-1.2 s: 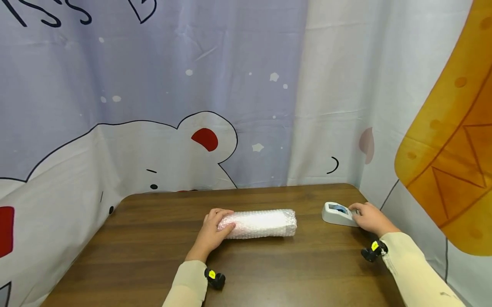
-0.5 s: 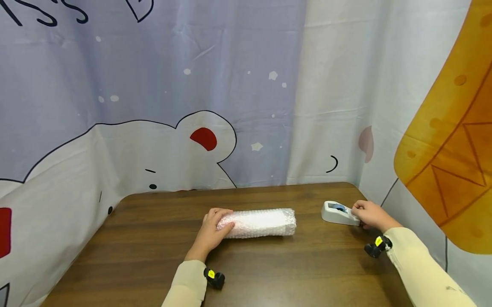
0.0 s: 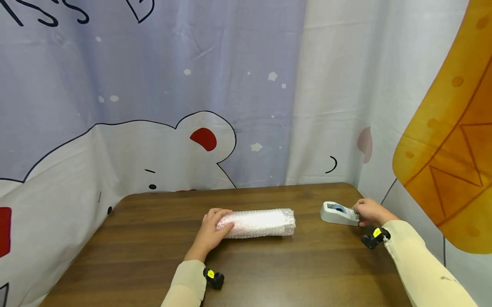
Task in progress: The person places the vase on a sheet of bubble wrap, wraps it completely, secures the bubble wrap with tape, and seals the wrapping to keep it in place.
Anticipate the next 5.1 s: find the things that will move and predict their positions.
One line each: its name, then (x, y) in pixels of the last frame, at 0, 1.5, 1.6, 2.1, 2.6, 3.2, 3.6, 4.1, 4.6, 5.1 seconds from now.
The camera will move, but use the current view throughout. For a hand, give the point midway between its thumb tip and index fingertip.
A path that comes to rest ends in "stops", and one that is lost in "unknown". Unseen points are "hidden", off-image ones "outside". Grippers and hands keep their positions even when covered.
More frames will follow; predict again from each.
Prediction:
strip of clear tape: (353, 210) (358, 211) (358, 211) (358, 210) (358, 210) (359, 211) (360, 213) (362, 212) (365, 211) (366, 209)
right hand: (352, 210) (359, 213) (358, 213) (357, 212) (357, 212) (357, 212) (358, 215) (363, 209) (369, 210) (367, 212)

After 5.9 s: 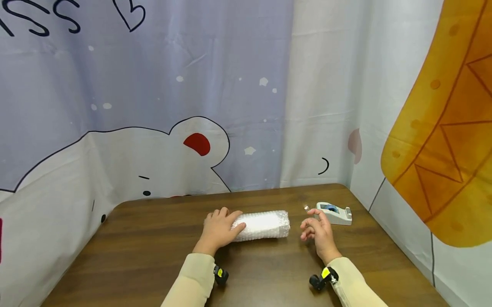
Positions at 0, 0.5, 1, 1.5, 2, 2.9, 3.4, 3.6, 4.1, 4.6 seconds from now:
strip of clear tape: (307, 209) (278, 219) (258, 226) (252, 230) (251, 234) (250, 236) (251, 235) (252, 236) hidden hidden
right hand: (308, 215) (277, 225) (258, 230) (251, 233) (247, 236) (251, 242) (255, 211) (250, 210) (250, 225) (267, 215)

